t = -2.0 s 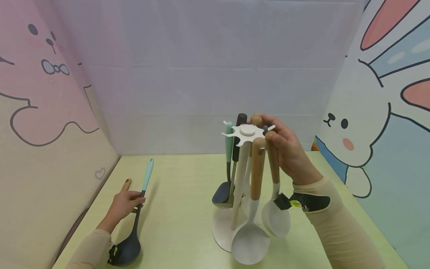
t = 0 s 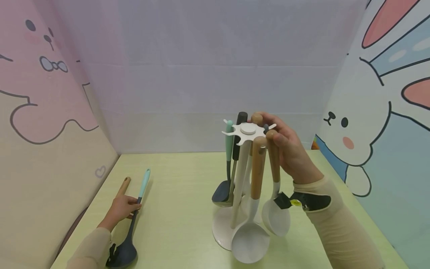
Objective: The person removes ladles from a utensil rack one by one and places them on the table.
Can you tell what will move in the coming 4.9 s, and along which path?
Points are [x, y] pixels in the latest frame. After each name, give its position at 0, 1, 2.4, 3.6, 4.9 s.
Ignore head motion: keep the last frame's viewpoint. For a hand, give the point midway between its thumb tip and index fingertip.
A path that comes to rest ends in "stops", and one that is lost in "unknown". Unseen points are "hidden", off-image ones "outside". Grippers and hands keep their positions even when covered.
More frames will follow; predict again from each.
dark ladle with mint handle: [134, 222] [132, 224] [131, 226] [130, 227] [127, 228]
left hand: [139, 204] [138, 209] [137, 211] [135, 214] [165, 176]

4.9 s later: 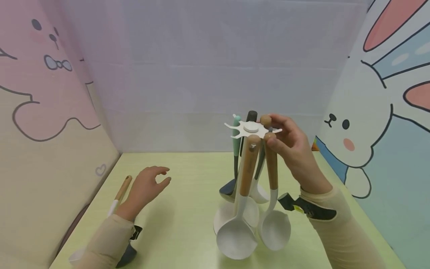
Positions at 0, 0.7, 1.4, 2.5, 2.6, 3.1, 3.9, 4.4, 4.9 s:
white rotating utensil rack: [239, 180] [238, 180] [242, 168] stops
left hand: [168, 175] [212, 171] [246, 180] [250, 187] stops
right hand: [264, 127] [266, 128] [272, 118] [263, 120] stops

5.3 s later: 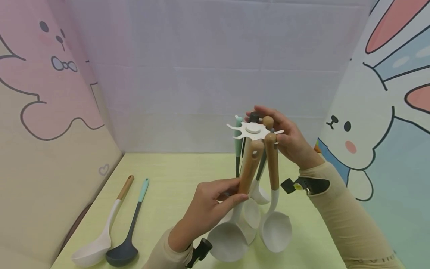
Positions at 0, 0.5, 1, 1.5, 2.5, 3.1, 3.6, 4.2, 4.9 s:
white ladle with wooden handle: [239, 205] [234, 205] [227, 204] [217, 200] [193, 193] [184, 192] [177, 194] [170, 200] [166, 205]
left hand: [247, 191] [241, 192] [233, 190] [223, 185] [197, 173] [187, 171] [180, 171] [173, 175] [171, 178]

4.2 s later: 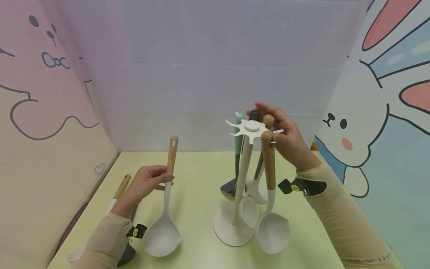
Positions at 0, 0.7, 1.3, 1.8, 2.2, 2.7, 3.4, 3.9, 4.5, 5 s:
white ladle with wooden handle: [167, 200] [163, 205] [160, 210] [158, 211] stops
left hand: [170, 174] [168, 177] [166, 181] [164, 183] [163, 182] [161, 183] [161, 184] [161, 185] stops

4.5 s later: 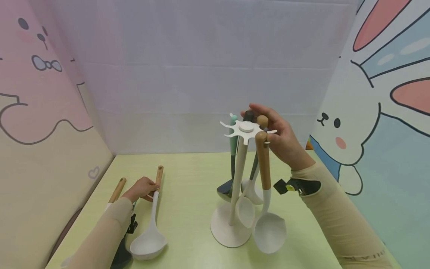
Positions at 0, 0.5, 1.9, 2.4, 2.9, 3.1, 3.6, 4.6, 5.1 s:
white ladle with wooden handle: [267, 196] [267, 196] [267, 196] [267, 196] [267, 196] [267, 196] [267, 196] [250, 200] [249, 200]
white rotating utensil rack: [237, 180] [237, 180] [235, 179] [235, 179] [236, 179] [236, 179] [236, 178] [237, 171] [237, 173]
left hand: [157, 190] [155, 191] [154, 194] [152, 194] [151, 190] [159, 176] [191, 161] [252, 189] [255, 195]

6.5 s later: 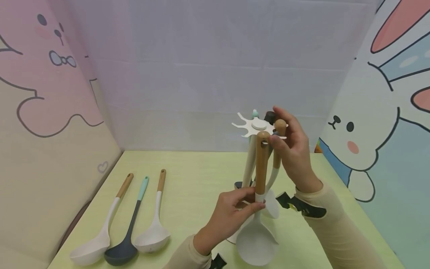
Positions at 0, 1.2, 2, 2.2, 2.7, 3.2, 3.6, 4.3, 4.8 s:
white ladle with wooden handle: [259, 202] [257, 200] [256, 204] [254, 206] [244, 207] [225, 205] [213, 201] [201, 197] [197, 197]
left hand: [263, 200] [261, 199] [259, 202] [258, 206] [247, 209] [228, 203] [216, 198] [203, 190] [199, 188]

